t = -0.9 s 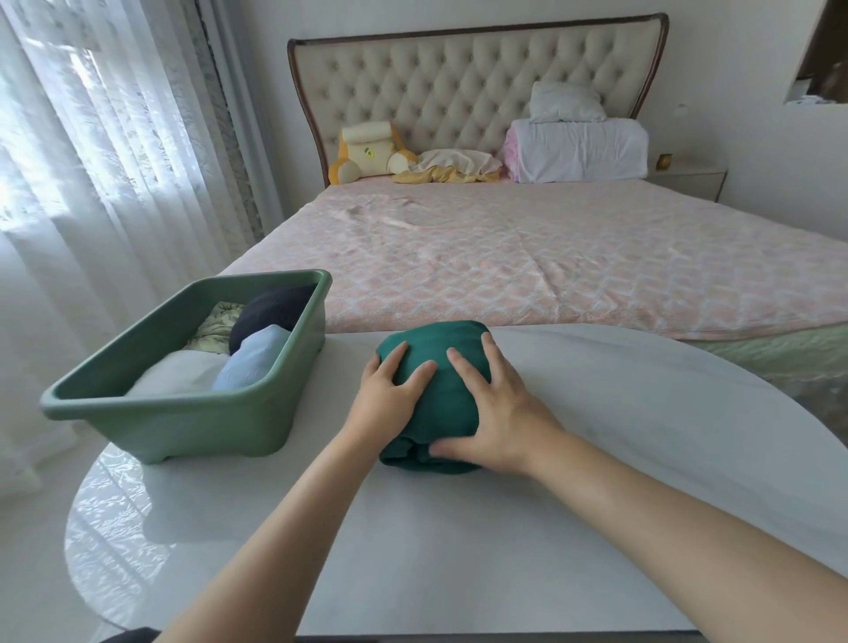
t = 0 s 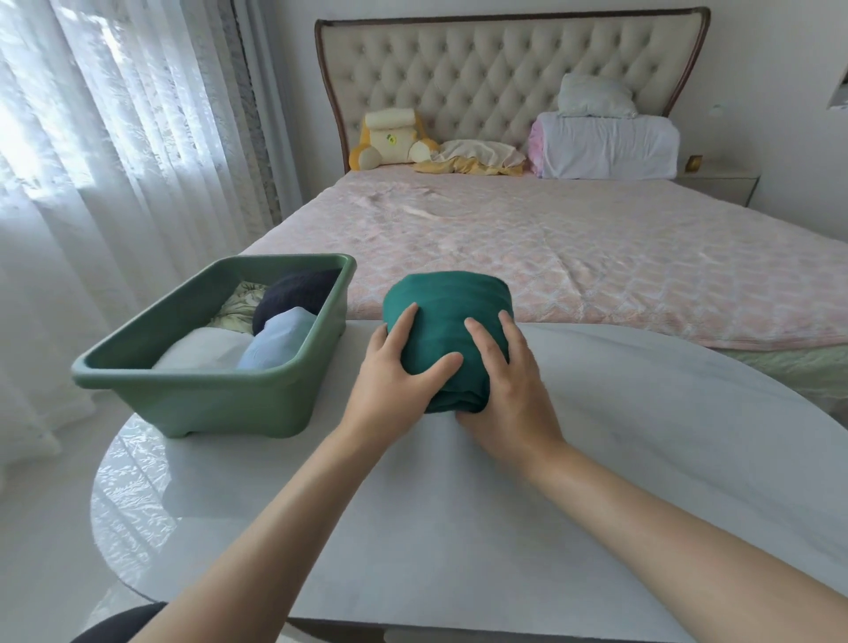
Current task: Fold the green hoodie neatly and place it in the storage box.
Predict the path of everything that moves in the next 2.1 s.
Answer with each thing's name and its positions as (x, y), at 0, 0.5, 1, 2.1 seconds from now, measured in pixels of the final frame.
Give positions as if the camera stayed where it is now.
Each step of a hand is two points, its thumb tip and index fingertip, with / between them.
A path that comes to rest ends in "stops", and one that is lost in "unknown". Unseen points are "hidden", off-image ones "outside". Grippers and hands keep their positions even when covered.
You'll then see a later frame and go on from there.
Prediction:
folded green hoodie: (447, 338) (268, 249) (229, 301) (246, 315)
left hand: (457, 352)/(413, 300) (238, 245)/(216, 208) (181, 276)/(193, 259) (221, 279)/(229, 262)
right hand: (452, 400)/(473, 319) (266, 306)/(265, 220) (212, 273)/(233, 249) (244, 284)/(264, 259)

